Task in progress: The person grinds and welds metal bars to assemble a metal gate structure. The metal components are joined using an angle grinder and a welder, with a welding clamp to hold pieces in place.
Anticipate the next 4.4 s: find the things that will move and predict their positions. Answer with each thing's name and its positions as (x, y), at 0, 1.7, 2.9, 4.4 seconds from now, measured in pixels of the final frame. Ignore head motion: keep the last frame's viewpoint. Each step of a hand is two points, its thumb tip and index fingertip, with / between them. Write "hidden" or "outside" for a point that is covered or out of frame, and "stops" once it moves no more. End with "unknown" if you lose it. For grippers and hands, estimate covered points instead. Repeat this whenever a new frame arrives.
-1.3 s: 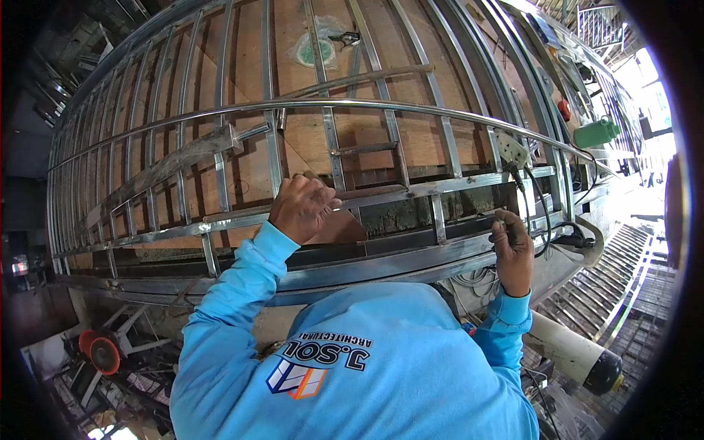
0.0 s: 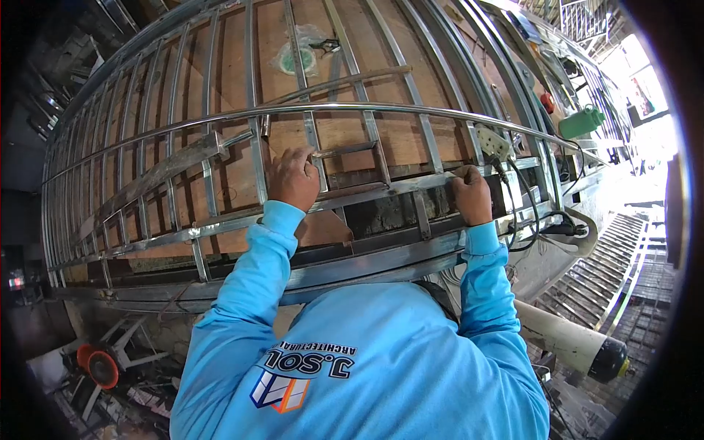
black welding electrode holder: (562, 229) (583, 233) (410, 179) (413, 189)
right hand: (454, 179)/(458, 173) (584, 231)/(581, 232) (409, 225)/(417, 170) (401, 223)/(411, 173)

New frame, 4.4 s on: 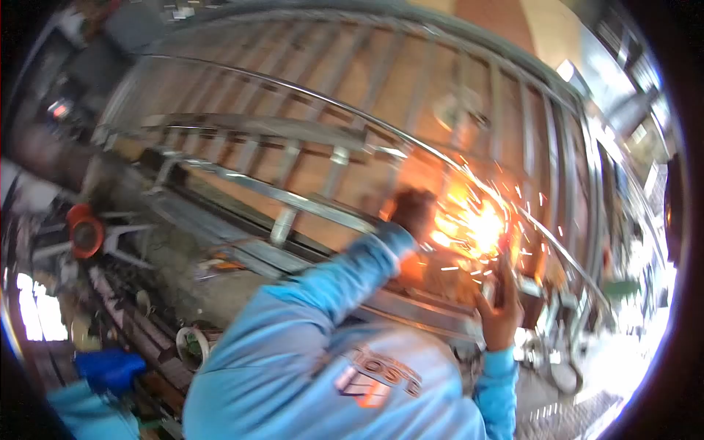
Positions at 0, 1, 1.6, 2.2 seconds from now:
black welding electrode holder: (500, 275) (492, 288) (493, 294) (493, 288)
right hand: (478, 296)/(506, 262) (474, 322)/(501, 286) stops

